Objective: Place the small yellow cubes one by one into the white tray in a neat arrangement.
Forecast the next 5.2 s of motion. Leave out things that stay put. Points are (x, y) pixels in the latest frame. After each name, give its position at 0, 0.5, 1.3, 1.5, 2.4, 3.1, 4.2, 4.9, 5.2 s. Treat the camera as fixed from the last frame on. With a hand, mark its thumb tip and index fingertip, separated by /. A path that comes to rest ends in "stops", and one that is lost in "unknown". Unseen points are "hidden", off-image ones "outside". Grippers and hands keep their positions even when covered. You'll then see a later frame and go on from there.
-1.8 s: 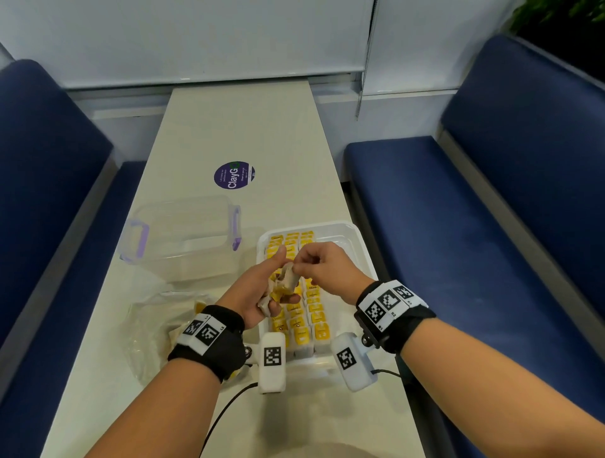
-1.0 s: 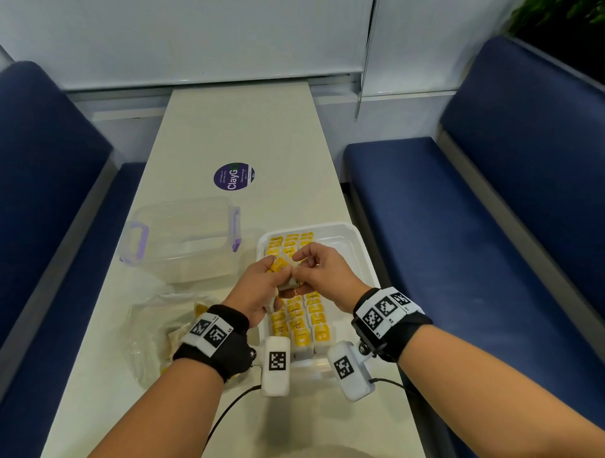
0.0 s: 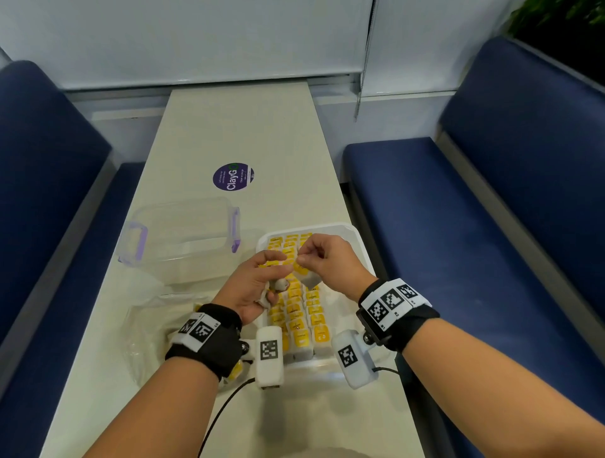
small yellow-topped white cube: (304, 273) (302, 271) (293, 262) (296, 263) (322, 242) (321, 241) (323, 235) stops
small yellow-topped white cube: hidden hidden hidden hidden hidden (271, 273) (269, 260) (283, 269) (298, 262)
left hand: (292, 266)/(286, 259) (300, 268)/(301, 270) (296, 263)/(291, 264) (297, 262)/(290, 264) (273, 267)/(269, 263) (273, 259)/(274, 259) (269, 256)/(273, 258) (280, 261)/(277, 261) (289, 265)/(288, 261)
right hand: (297, 257)/(300, 256) (294, 260)/(294, 262) (299, 261)/(302, 245) (301, 263)/(306, 253) (331, 244)/(325, 238) (334, 246)/(323, 239) (275, 256)/(273, 253) (294, 257)/(294, 258) (292, 242)/(292, 247)

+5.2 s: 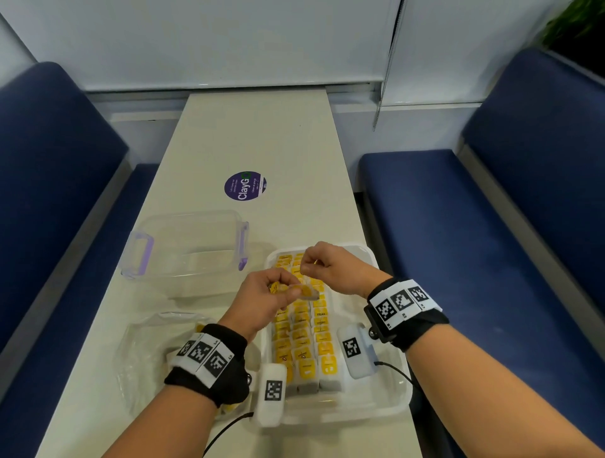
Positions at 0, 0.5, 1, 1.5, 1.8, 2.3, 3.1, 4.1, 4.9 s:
small yellow-topped white cube: (307, 292) (295, 277) (324, 257) (335, 267) stops
small yellow-topped white cube: hidden hidden hidden hidden hidden hidden (275, 293) (294, 275) (291, 278)
left hand: (298, 291)/(296, 288) (290, 269)/(286, 274) (287, 276)/(281, 280) (282, 280)/(277, 284) (282, 281)/(278, 285) (283, 282)/(280, 286) (253, 249)/(281, 266) (278, 257)/(283, 266) (298, 273)/(297, 269)
right hand: (302, 266)/(302, 271) (301, 270)/(305, 263) (331, 254)/(325, 250) (341, 274)/(334, 266) (345, 269)/(336, 263) (341, 270)/(338, 263) (281, 292)/(273, 287) (293, 269)/(282, 260) (297, 281)/(297, 252)

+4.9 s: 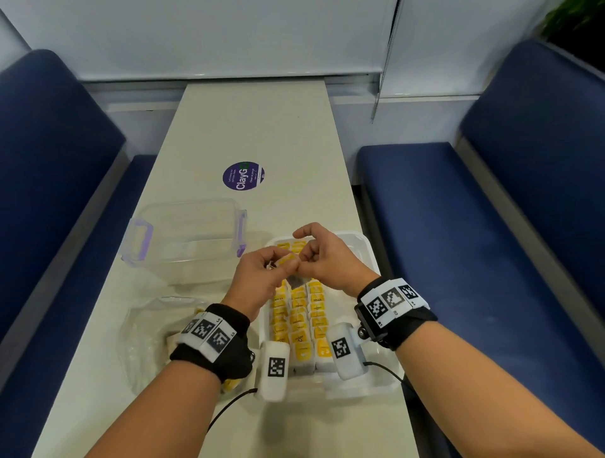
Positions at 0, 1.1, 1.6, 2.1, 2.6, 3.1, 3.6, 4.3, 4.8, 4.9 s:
small yellow-topped white cube: (288, 263) (297, 255) (301, 253) (301, 249) (300, 249) (302, 261) (330, 263) (330, 260) (332, 253) (332, 253)
left hand: (295, 258)/(294, 254) (284, 277)/(291, 257) (299, 262)/(291, 263) (302, 262)/(291, 264) (300, 266)/(291, 255) (293, 260)/(291, 255) (278, 265)/(279, 261) (263, 240)/(277, 254) (250, 232)/(283, 251) (263, 233)/(291, 256)
right hand: (294, 266)/(294, 238) (298, 255)/(305, 253) (302, 258)/(308, 252) (303, 254)/(308, 249) (304, 253)/(308, 248) (304, 263)/(306, 256) (338, 266)/(330, 260) (331, 264)/(332, 256) (275, 277)/(276, 271) (277, 272)/(279, 270)

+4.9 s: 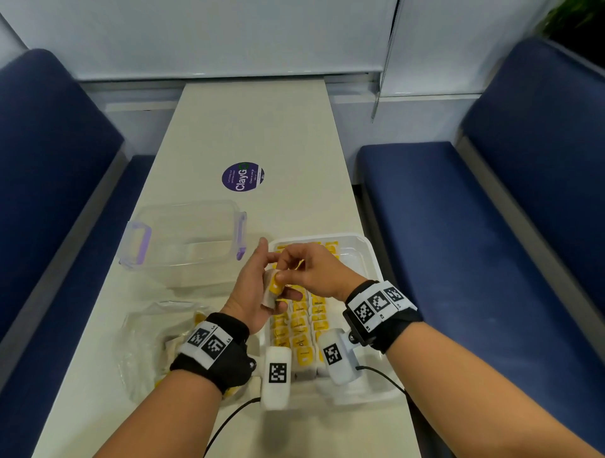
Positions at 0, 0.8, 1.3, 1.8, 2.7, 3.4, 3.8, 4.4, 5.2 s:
small yellow-topped white cube: (276, 285) (296, 270) (304, 271) (297, 269) (301, 282) (300, 271) (301, 270) (332, 257) (332, 267)
left hand: (263, 237)/(291, 259) (296, 269)/(291, 261) (294, 269)/(290, 256) (290, 257)/(291, 262) (292, 260)/(291, 266) (289, 264)/(294, 256) (294, 264)/(291, 265) (292, 269)/(288, 268) (286, 272)/(286, 271)
right hand: (278, 276)/(280, 274) (293, 269)/(299, 264) (296, 263)/(297, 259) (294, 275)/(300, 265) (298, 284)/(305, 277) (296, 266)/(308, 259) (300, 270)/(306, 262) (338, 257)/(338, 252) (334, 267)/(339, 260)

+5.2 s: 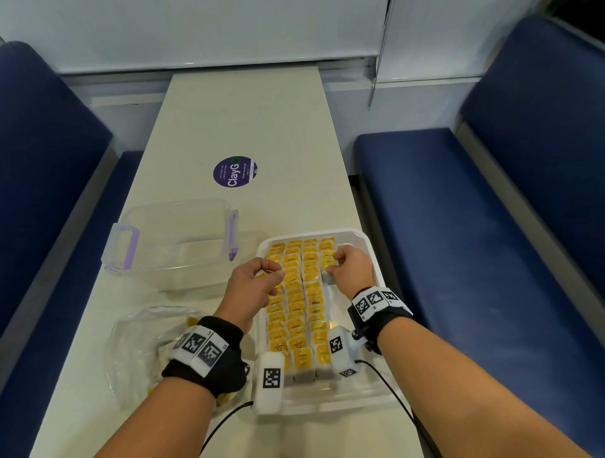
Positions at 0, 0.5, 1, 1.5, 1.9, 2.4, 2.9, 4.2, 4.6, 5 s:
small yellow-topped white cube: (269, 272) (271, 271) (273, 265) (285, 269) (290, 263) (330, 268) (330, 273) (323, 276) stops
handful of yellow and white cubes: hidden hidden hidden hidden hidden hidden hidden (166, 375) (151, 378) (159, 369)
clear plastic bag of cubes: (157, 357) (157, 357) (157, 357) (157, 357) (157, 357) (157, 357) (157, 357) (170, 372) (166, 365) (166, 359)
left hand: (280, 273)/(280, 272) (273, 282)/(277, 264) (282, 266)/(279, 264) (286, 268)/(287, 261) (290, 263)/(288, 272) (277, 284)/(270, 273) (253, 298)/(252, 277) (155, 367)/(112, 355) (140, 388)/(141, 369) (140, 381)/(150, 355)
right hand: (331, 264)/(336, 257) (344, 261)/(338, 252) (281, 266)/(284, 266) (288, 264)/(296, 262) (296, 267)/(301, 259) (337, 269)/(333, 265) (333, 278)/(332, 272) (171, 370)/(177, 348) (149, 390)/(154, 358) (158, 385)/(153, 363)

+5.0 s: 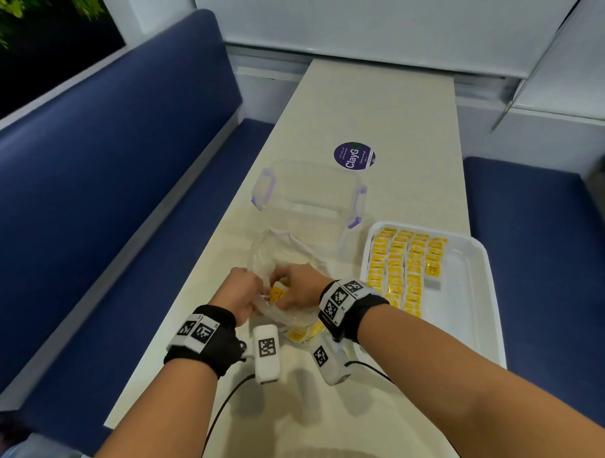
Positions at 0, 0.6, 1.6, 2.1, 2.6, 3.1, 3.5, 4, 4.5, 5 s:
small yellow-topped white cube: hidden hidden (389, 259) (388, 250) (410, 249) (428, 266) (421, 270) (418, 267) (415, 270) (448, 248)
handful of yellow and white cubes: (278, 293) (287, 263) (392, 246) (375, 227) (390, 248) (398, 251) (395, 252) (390, 253) (394, 249) (389, 259)
left hand: (260, 297)/(265, 281) (258, 243)/(245, 221) (411, 226)/(414, 232) (398, 222)/(384, 220) (410, 234)/(409, 235) (426, 255)/(418, 242) (419, 248)/(414, 248) (412, 248)/(405, 247) (418, 245)/(415, 247) (407, 251)/(400, 249)
right hand: (274, 305)/(270, 287) (279, 274)/(278, 258) (396, 236)/(412, 235) (389, 260)/(406, 249) (420, 249)/(416, 242) (419, 248)/(432, 246) (420, 263)/(416, 249) (423, 265)/(420, 259) (417, 268)/(418, 263) (450, 238)/(458, 239)

